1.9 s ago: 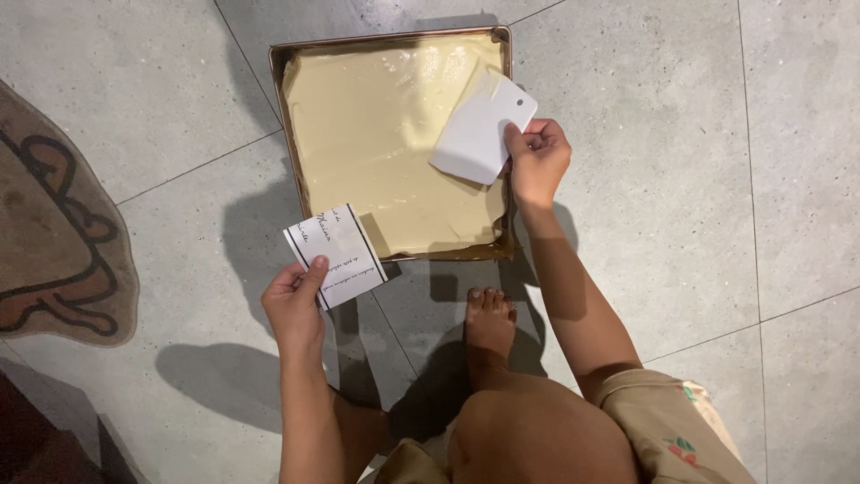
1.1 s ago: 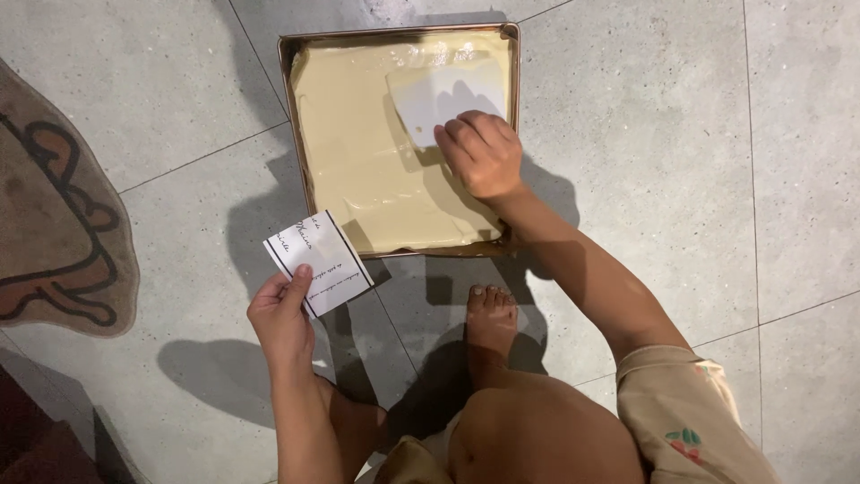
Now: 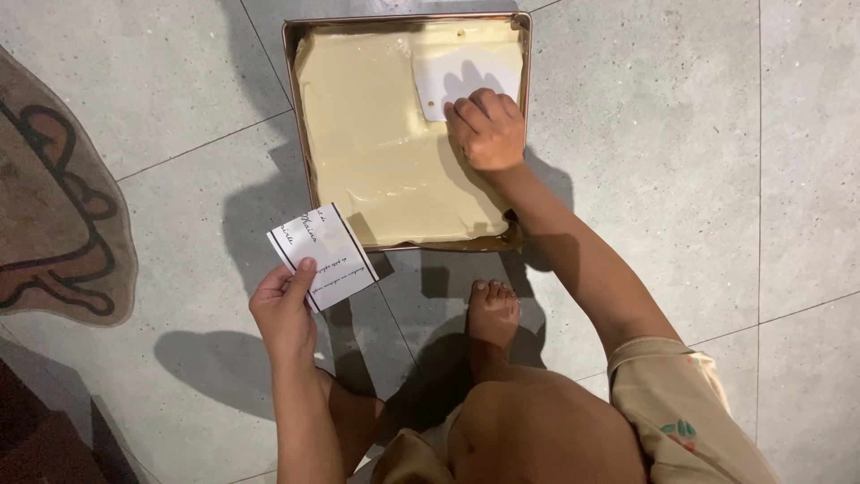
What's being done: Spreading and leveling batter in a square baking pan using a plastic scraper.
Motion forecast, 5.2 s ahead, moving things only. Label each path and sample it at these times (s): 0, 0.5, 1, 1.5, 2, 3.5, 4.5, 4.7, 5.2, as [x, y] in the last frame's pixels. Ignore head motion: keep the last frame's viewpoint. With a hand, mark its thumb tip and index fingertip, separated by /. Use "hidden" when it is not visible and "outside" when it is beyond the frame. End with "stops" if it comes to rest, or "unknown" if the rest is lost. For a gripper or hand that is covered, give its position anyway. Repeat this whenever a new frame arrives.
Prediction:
white plastic dough scraper: [465, 81] [463, 149] [465, 101] [527, 32] [479, 15] [463, 61] [463, 123] [463, 115] [469, 191]
white card with black script: [322, 257] [323, 256] [328, 238] [408, 97] [389, 110] [333, 148] [323, 164] stops
left hand: [307, 264]/[306, 265] [307, 262]/[308, 262] [313, 243]/[311, 242] [393, 101]/[384, 102] [378, 111]/[370, 111] [320, 149]/[315, 151] [310, 166]/[305, 169] [308, 168]/[302, 171] [310, 173]/[304, 177]
right hand: [452, 113]/[449, 106] [449, 182]/[448, 175] [499, 136]/[499, 136] [551, 61]/[558, 61] [514, 46]/[521, 43] [452, 92]/[451, 85] [447, 156]/[450, 153] [451, 145]/[453, 142] [463, 226]/[456, 214]

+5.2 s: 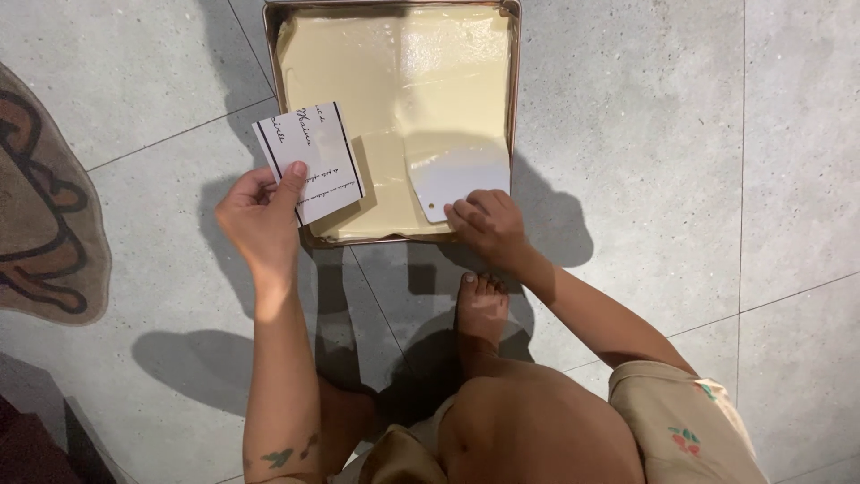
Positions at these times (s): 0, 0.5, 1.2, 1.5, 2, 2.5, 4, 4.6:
white plastic dough scraper: [460, 183] [452, 193] [496, 142] [451, 133] [421, 140] [404, 147] [402, 175] [439, 181]
white card with black script: [309, 163] [306, 167] [326, 176] [365, 191] [381, 228] [376, 234] [356, 149] [315, 146]
left hand: [296, 166]/[290, 170] [294, 170]/[289, 175] [310, 179]/[305, 183] [340, 199]/[330, 200] [360, 241]/[361, 237] [358, 246]/[359, 243] [333, 166]/[338, 158] [302, 149]/[295, 150]
right hand: [455, 219]/[448, 206] [482, 218]/[482, 218] [526, 133]/[529, 131] [480, 120]/[483, 119] [451, 124]/[450, 121] [430, 134]/[428, 128] [427, 155]/[427, 152] [465, 170]/[465, 168]

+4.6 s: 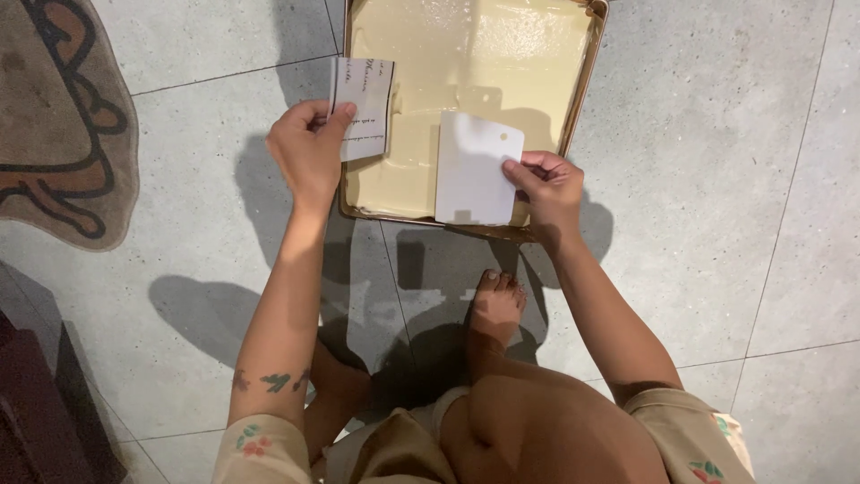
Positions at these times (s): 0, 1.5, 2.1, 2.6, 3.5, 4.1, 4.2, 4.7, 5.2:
white plastic dough scraper: [478, 169] [434, 85] [427, 99] [389, 105] [555, 102] [410, 57] [404, 53] [394, 48] [392, 45]
white card with black script: [361, 108] [330, 228] [323, 222] [319, 225] [326, 216] [313, 229] [310, 232] stops
left hand: [348, 108]/[341, 108] [317, 232]/[314, 230] [311, 227]/[309, 228] [306, 231]/[304, 232] [313, 221]/[313, 221] [301, 234]/[300, 237] [298, 238]/[297, 239] stops
right hand: [507, 163]/[508, 161] [465, 68]/[469, 70] [462, 91]/[467, 99] [415, 97]/[420, 99] [587, 101]/[593, 105] [443, 52]/[449, 56] [434, 46]/[442, 51] [423, 36]/[431, 42] [421, 32]/[427, 37]

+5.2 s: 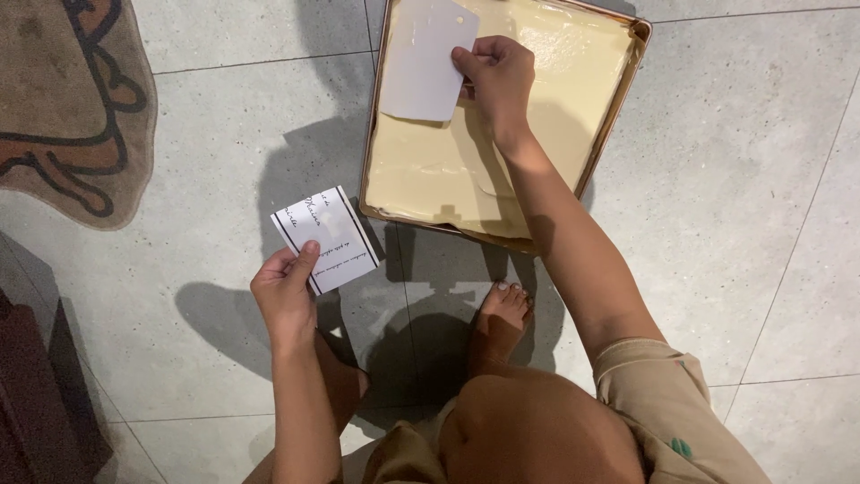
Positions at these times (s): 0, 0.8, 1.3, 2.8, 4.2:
white plastic dough scraper: [427, 58] [514, 65] [586, 91] [428, 158] [507, 216]
white card with black script: [325, 239] [340, 231] [351, 225] [304, 228] [305, 229]
left hand: [313, 244]/[312, 246] [328, 234]/[328, 240] [339, 230]/[337, 229] [292, 232]/[290, 234] [291, 235]/[290, 237]
right hand: [458, 48]/[462, 54] [545, 60]/[557, 71] [621, 92]/[629, 102] [454, 155]/[460, 156] [504, 203]/[512, 191]

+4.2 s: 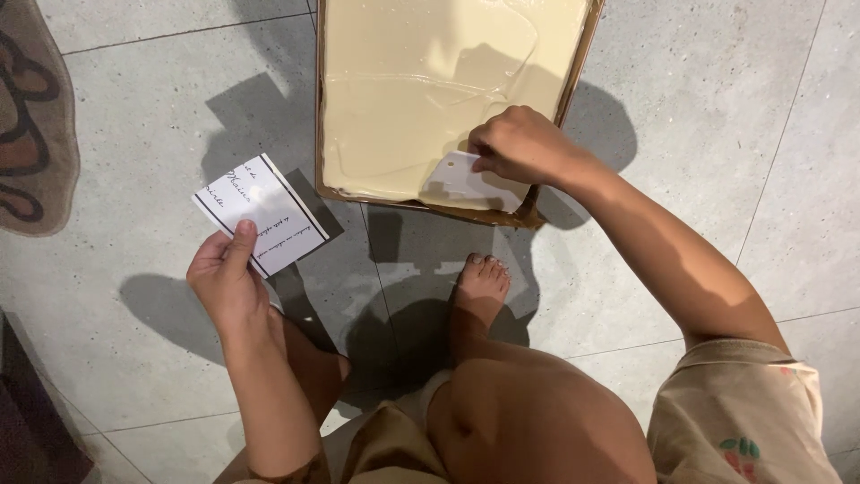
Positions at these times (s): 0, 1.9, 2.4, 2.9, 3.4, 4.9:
white plastic dough scraper: [477, 183] hidden [417, 159] [432, 83] outside hidden
white card with black script: [261, 215] [250, 227] [252, 230] [250, 235] stops
left hand: [246, 223]/[245, 225] [235, 235]/[235, 240] [237, 239]/[237, 244] [234, 243]/[235, 249] [236, 249]/[236, 254] [232, 246]/[233, 246]

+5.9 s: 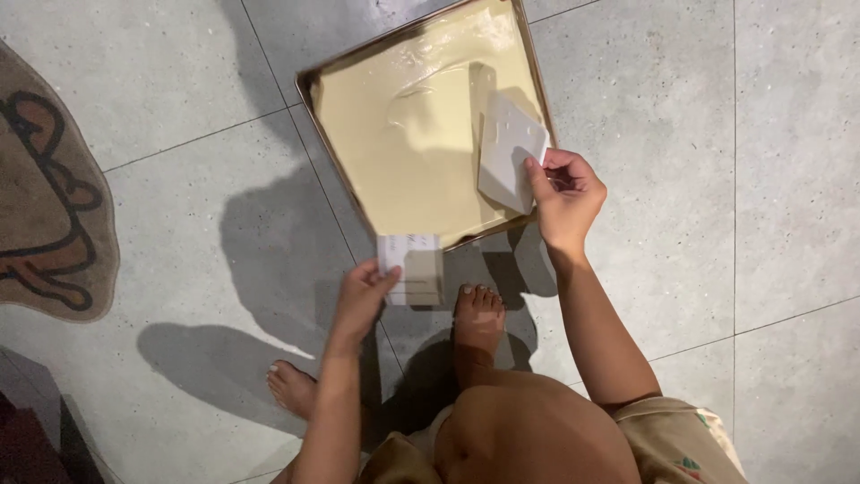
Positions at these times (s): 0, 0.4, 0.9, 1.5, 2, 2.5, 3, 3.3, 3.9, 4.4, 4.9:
white plastic dough scraper: [511, 152] [515, 96] [514, 71] [468, 115] [513, 70] [478, 78] [444, 192] [483, 116] [449, 163] [510, 125] [524, 117]
white card with black script: [410, 269] [499, 324] [455, 326] [448, 319] [447, 321] [443, 319] [443, 321] [442, 323] [440, 323] [453, 314] [452, 322]
square baking pan of batter: [430, 121] [502, 135] stops
left hand: [404, 272]/[404, 263] [487, 320]/[491, 313] [441, 324]/[444, 306] [434, 317]/[436, 302] [430, 319]/[433, 304] [428, 320]/[432, 311] [428, 320]/[430, 315] [427, 323]/[428, 318] [426, 322]/[426, 315] [440, 318]/[429, 312] [439, 324]/[427, 320]
right hand: [531, 162]/[538, 158] [502, 136]/[504, 123] [483, 97]/[483, 87] [443, 133]/[448, 140] [481, 89]/[481, 83] [444, 103]/[445, 98] [429, 223]/[425, 217] [451, 141]/[457, 144] [426, 188]/[426, 189] [488, 150]/[488, 152] [496, 142]/[496, 142]

